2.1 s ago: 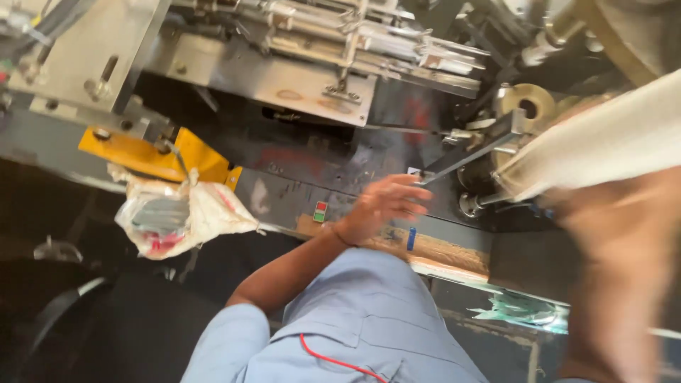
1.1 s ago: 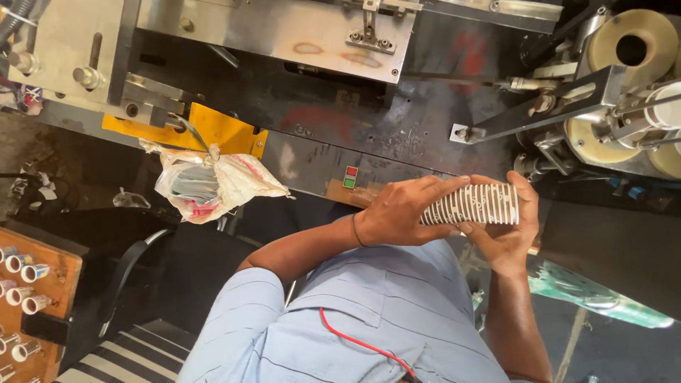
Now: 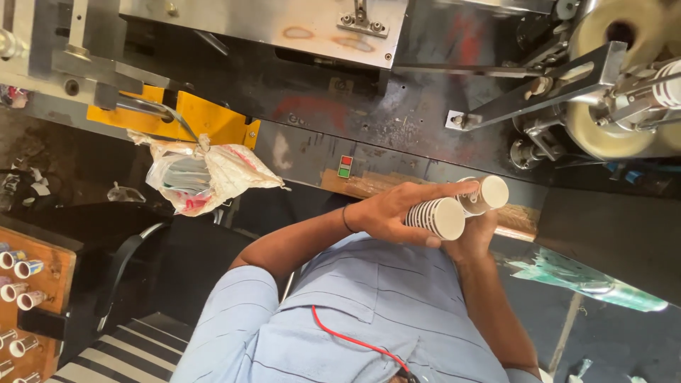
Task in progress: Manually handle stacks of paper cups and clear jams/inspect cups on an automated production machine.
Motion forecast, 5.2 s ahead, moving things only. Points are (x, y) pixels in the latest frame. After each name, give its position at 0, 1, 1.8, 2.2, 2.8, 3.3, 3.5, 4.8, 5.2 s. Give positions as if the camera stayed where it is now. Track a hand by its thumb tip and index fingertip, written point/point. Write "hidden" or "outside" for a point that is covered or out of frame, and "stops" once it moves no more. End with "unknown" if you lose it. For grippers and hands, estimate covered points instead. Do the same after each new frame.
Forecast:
long stack of paper cups: (452, 210) (472, 227) (462, 224) (463, 232) (445, 206) (440, 212) (439, 210) (451, 167) (401, 170)
left hand: (437, 247)/(467, 186) (424, 252)/(463, 204) (421, 251)/(454, 199) (421, 253)/(454, 205) (425, 216)/(431, 168) (435, 216)/(427, 173) (442, 218)/(419, 172) (413, 171)/(425, 150) (387, 182)/(397, 152)
right hand: (493, 191)/(462, 183) (478, 241)/(547, 235) (465, 231)/(526, 227) (463, 233)/(524, 236) (450, 230)/(479, 201) (465, 233)/(436, 201) (473, 227)/(435, 208) (459, 175)/(490, 158) (422, 186)/(425, 182)

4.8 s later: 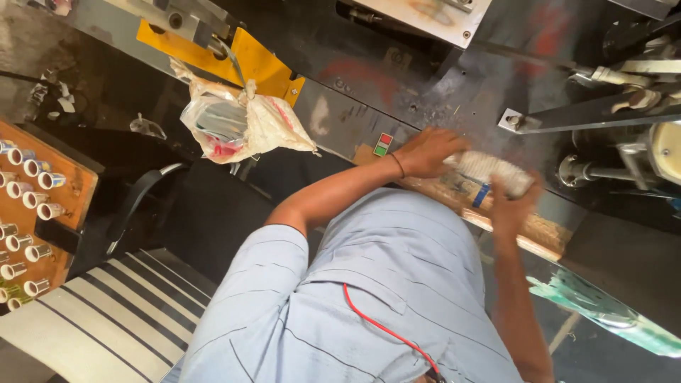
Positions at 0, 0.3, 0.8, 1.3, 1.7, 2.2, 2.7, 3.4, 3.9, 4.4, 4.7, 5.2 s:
long stack of paper cups: (487, 170) (434, 161) (442, 158) (442, 170) (448, 175) (456, 181) (450, 178) (446, 171) (447, 181) (449, 200) (443, 194) (451, 190)
short stack of paper cups: hidden hidden outside (554, 175) (469, 188) hidden hidden hidden hidden hidden hidden hidden
few nested paper cups: hidden hidden hidden hidden hidden hidden outside outside (560, 173) (458, 203) hidden hidden
left hand: (447, 166)/(466, 147) (415, 172)/(432, 144) (430, 176)/(448, 144) (423, 175)/(444, 149) (417, 177)/(435, 157) (442, 192)/(462, 168) (472, 205)/(497, 185) (460, 194)/(485, 175) (437, 186)/(450, 159) (424, 202)/(443, 180) (459, 221)/(485, 196) (447, 204)/(469, 184)
right hand: (493, 180)/(530, 170) (448, 183)/(452, 180) outside outside (476, 192)/(495, 187) (475, 207)/(492, 186) (478, 206)/(493, 184) outside outside (462, 219)/(462, 211) (463, 219)/(463, 205) (508, 220)/(511, 212)

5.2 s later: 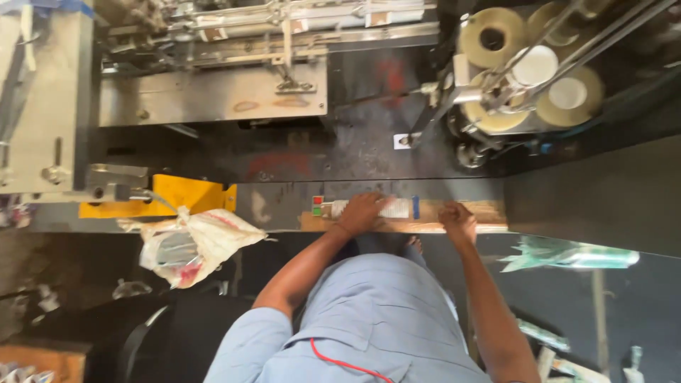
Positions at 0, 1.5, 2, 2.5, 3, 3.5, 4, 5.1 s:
few nested paper cups: (533, 66) (549, 48) (456, 151) (404, 209) hidden hidden hidden hidden
green-printed clear plastic sleeve: hidden hidden hidden hidden hidden hidden (552, 258) outside
left hand: (386, 221)/(393, 197) (346, 213)/(342, 179) (344, 219)/(341, 186) (351, 223)/(353, 198) (401, 228)/(402, 198) (394, 223)/(400, 197) (402, 227)/(409, 202) (547, 263)/(566, 243)
right hand: (445, 210)/(445, 202) (520, 79)/(606, 1) (605, 67)/(671, 32) (413, 203)/(405, 211) (402, 209)/(394, 214) (436, 219)/(437, 212) (536, 266)/(544, 268) (630, 318)/(630, 308)

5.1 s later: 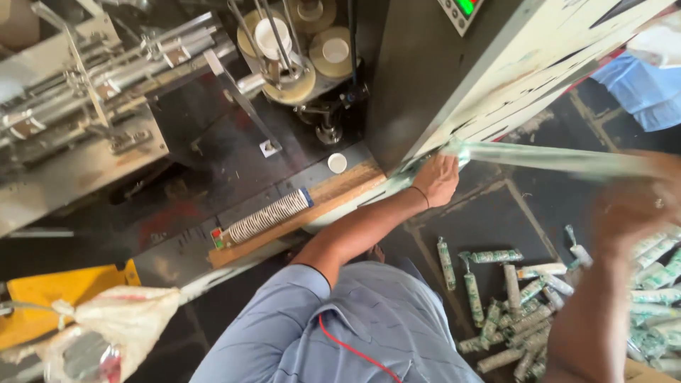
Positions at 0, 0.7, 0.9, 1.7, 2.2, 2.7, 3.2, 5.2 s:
long stack of paper cups: (266, 216) (266, 216) (266, 216) (296, 214) (304, 203) (298, 186) (327, 190) hidden
green-printed clear plastic sleeve: (553, 161) (373, 230) (366, 227) (341, 226) (328, 225) (314, 224) (335, 200) (340, 240)
left hand: (447, 186)/(452, 162) (364, 228)/(364, 218) (343, 211)/(350, 203) (294, 213)/(300, 217) (279, 230)/(266, 216) (285, 190)/(284, 187) (305, 176)/(310, 177) (348, 219)/(345, 211)
right hand: (520, 195)/(514, 187) (367, 224)/(366, 219) (352, 207)/(365, 214) (297, 213)/(295, 196) (330, 198)/(318, 180) (303, 190)/(292, 175) (328, 178)/(323, 182) unknown

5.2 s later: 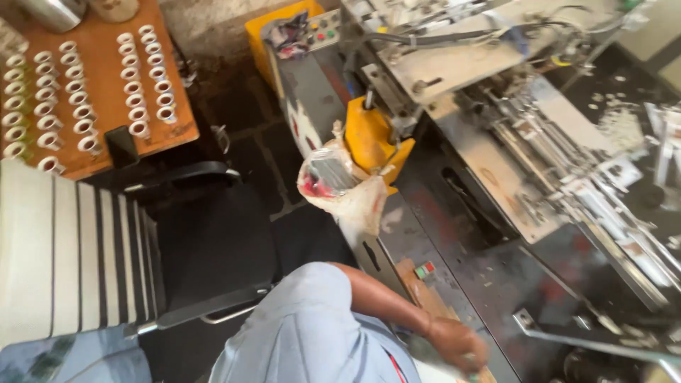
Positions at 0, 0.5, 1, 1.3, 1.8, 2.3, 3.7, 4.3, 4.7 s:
long stack of paper cups: hidden hidden hidden (483, 377) (426, 375) outside hidden hidden hidden
green-printed clear plastic sleeve: (438, 359) (468, 368) (499, 365) (483, 377) (426, 375) outside hidden hidden hidden
left hand: (469, 377)/(475, 371) (497, 361)/(508, 366) (493, 356)/(497, 359) (487, 364)/(478, 366) (434, 315)/(444, 303) (440, 276)/(459, 269) (462, 224)/(482, 211) (456, 261)/(475, 248) (464, 293)/(468, 287)

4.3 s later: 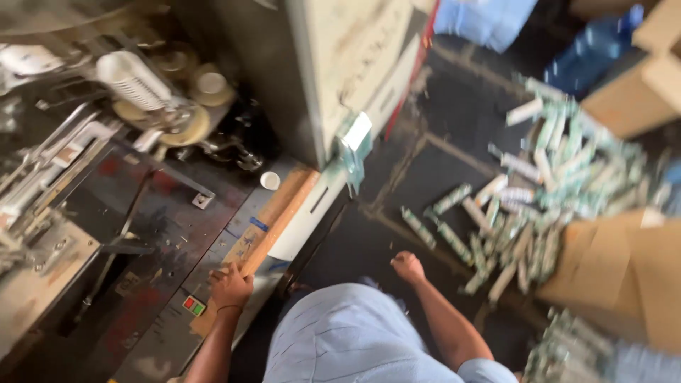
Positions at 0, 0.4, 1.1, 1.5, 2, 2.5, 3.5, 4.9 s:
left hand: (252, 274)/(230, 264) (276, 269)/(268, 264) (213, 324)/(190, 328) (205, 326)/(182, 330) (206, 326)/(185, 328) (206, 328)/(184, 331) (216, 321)/(195, 326) (217, 321)/(195, 329)
right hand: (392, 261)/(396, 256) (327, 216)/(328, 208) (291, 220)/(283, 202) (286, 223)/(277, 207) (287, 223)/(280, 207) (287, 225)/(280, 210) (295, 213)/(288, 197) (298, 212)/(289, 196)

